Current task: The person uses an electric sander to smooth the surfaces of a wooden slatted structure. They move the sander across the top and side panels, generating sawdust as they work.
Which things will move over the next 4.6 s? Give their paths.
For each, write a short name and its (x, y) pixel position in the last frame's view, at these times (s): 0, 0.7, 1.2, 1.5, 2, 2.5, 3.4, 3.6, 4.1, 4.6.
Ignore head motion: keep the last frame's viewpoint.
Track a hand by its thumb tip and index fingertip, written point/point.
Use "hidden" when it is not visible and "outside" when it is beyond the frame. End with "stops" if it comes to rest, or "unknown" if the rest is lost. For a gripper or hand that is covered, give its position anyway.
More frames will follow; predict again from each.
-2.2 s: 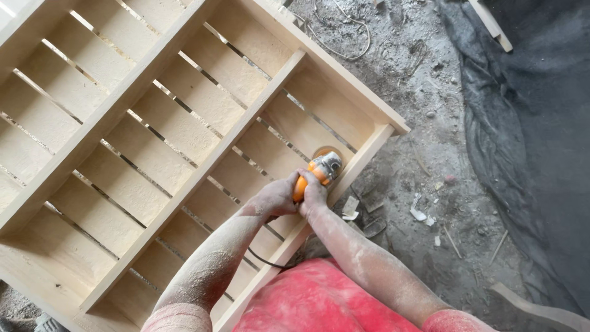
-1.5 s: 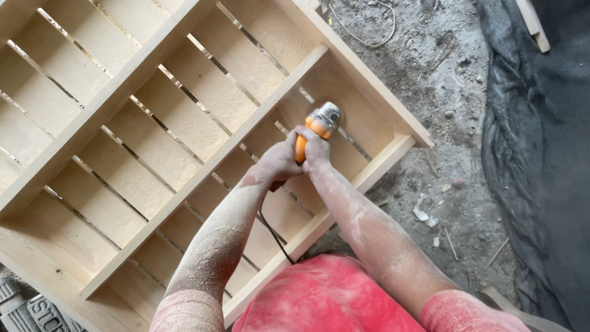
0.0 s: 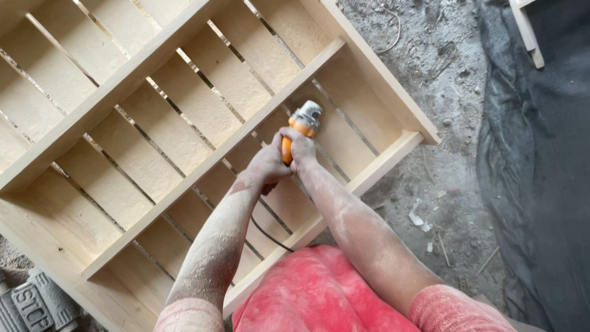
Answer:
orange electric disc sander: (297, 132) (361, 150) (342, 106) (333, 87) (350, 103) (368, 130) (350, 159) (367, 146) (344, 109) (361, 133)
black power cord: (270, 237) (290, 244) (297, 216) (301, 206) (298, 213) (299, 229) (283, 234) (294, 227) (300, 210) (295, 229)
left hand: (296, 169)/(284, 129) (341, 181)/(347, 147) (333, 146)/(325, 105) (334, 126)/(318, 88) (344, 142)/(332, 104) (354, 169)/(352, 130) (327, 192)/(333, 153) (347, 180)/(350, 142) (338, 150)/(329, 110) (349, 171)/(345, 134)
right hand: (285, 128)/(286, 129) (350, 144)/(349, 143) (328, 104)/(327, 105) (317, 87)/(319, 88) (334, 103)/(334, 104) (355, 128)/(353, 128) (339, 152)/(337, 153) (356, 139)/(354, 140) (329, 107)/(327, 108) (349, 129)/(349, 131)

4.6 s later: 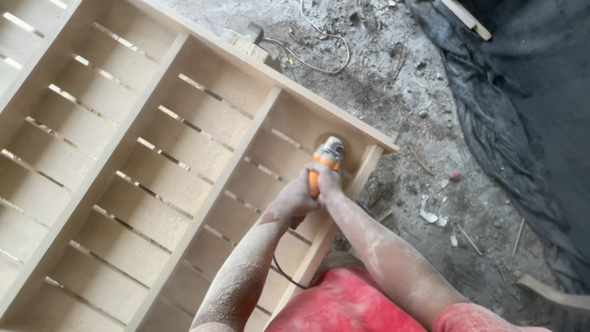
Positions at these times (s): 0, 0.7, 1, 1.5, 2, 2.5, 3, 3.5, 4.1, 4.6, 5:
orange electric disc sander: (323, 163) (279, 134) (293, 140) (329, 159) (321, 163) (290, 139) (320, 167) (291, 173) (276, 221) outside outside
black power cord: (286, 277) (278, 247) (276, 258) (282, 264) (283, 263) (278, 255) (290, 275) (282, 280) (285, 308) outside outside
left hand: (320, 203)/(308, 169) (289, 172)/(266, 143) (301, 178)/(280, 143) (327, 203)/(312, 171) (320, 201)/(307, 163) (301, 179)/(278, 148) (319, 204)/(306, 166) (296, 213)/(276, 177) (281, 265)/(262, 235) outside outside
right hand: (311, 163)/(312, 164) (266, 137)/(270, 136) (280, 141)/(283, 141) (316, 162)/(317, 163) (310, 158)/(310, 159) (275, 144)/(278, 144) (307, 164)/(308, 165) (277, 174)/(278, 174) (266, 230)/(266, 224) outside outside

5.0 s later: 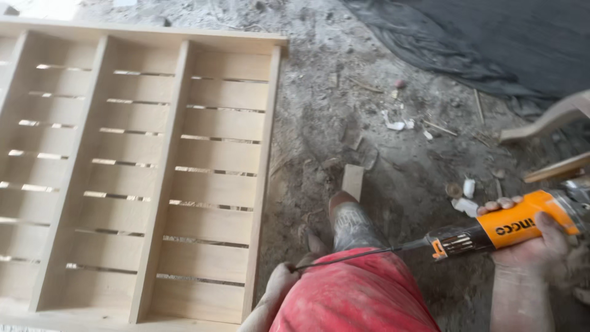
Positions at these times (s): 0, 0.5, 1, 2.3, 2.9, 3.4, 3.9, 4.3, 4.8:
orange electric disc sander: (516, 222) outside outside outside (100, 188) (130, 185) (115, 178) (88, 174) (89, 183)
black power cord: (341, 259) (366, 293) (319, 182) outside outside outside stops
left hand: (300, 271)/(298, 271) (321, 264)/(314, 259) (90, 32)/(85, 32) outside outside outside outside outside outside
right hand: (539, 217)/(520, 207) outside outside outside (84, 185)/(99, 182) (118, 179)/(134, 178) (109, 168)/(119, 168) (78, 165)/(95, 168) (80, 174)/(95, 177)

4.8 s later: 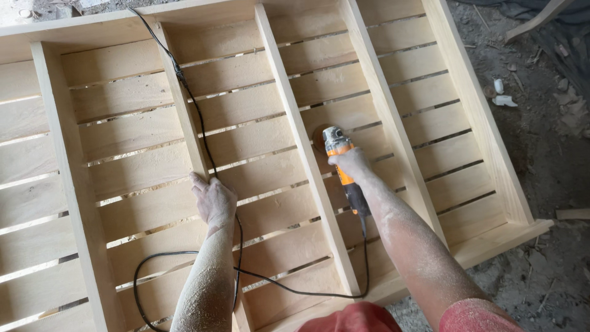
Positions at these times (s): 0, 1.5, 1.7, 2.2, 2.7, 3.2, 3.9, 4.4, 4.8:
orange electric disc sander: (344, 166) (353, 163) (373, 156) (375, 121) (342, 121) (343, 132) (375, 113) (370, 134) (376, 110)
right hand: (331, 161)/(341, 160) (341, 158)/(348, 157) (361, 150)/(368, 148) (363, 116)/(368, 114) (330, 117)/(336, 113) (332, 129)/(338, 126) (361, 108)/(365, 105) (357, 131)/(360, 128) (360, 105)/(364, 103)

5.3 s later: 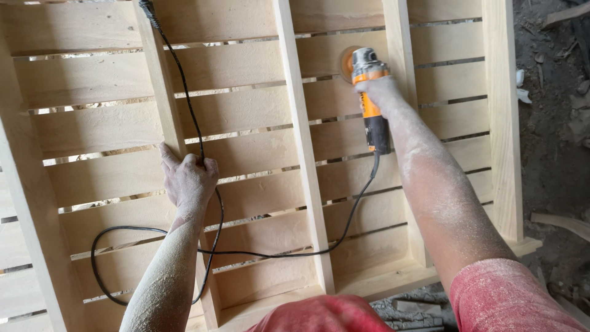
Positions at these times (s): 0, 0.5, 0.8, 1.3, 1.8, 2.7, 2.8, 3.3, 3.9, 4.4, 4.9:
orange electric disc sander: (372, 96) (335, 117) (331, 138) (359, 130) (389, 116) (368, 164) (377, 156) (392, 128) (390, 161) (390, 134) (360, 140)
right hand: (355, 90)/(359, 87) (321, 109)/(328, 105) (316, 131)/(322, 127) (346, 124)/(354, 120) (377, 108)/(382, 105) (357, 160)/(367, 154) (364, 155)/(372, 150) (378, 120)/(383, 117) (379, 157)/(383, 154) (376, 126)/(382, 123) (347, 138)/(355, 133)

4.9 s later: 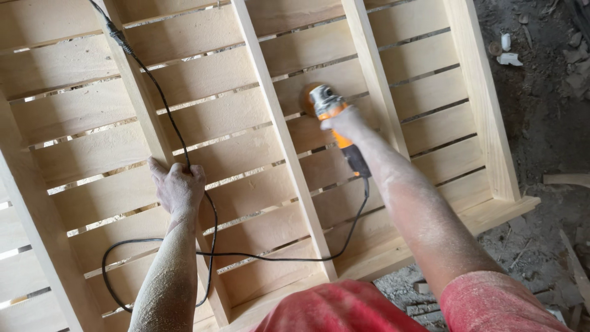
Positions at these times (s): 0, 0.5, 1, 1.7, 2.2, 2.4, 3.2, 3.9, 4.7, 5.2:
orange electric disc sander: (337, 127) (319, 116) (322, 157) (311, 144) (313, 150) (328, 146) (377, 162) (364, 170) (379, 158) (344, 170)
right hand: (324, 127)/(332, 121) (306, 113)/(314, 109) (308, 153)/(315, 150) (299, 137)/(308, 134) (301, 144)/(309, 141) (315, 142)/(324, 139) (365, 153)/(369, 152) (352, 166)/(360, 162) (365, 152)/(369, 149) (334, 169)/(345, 162)

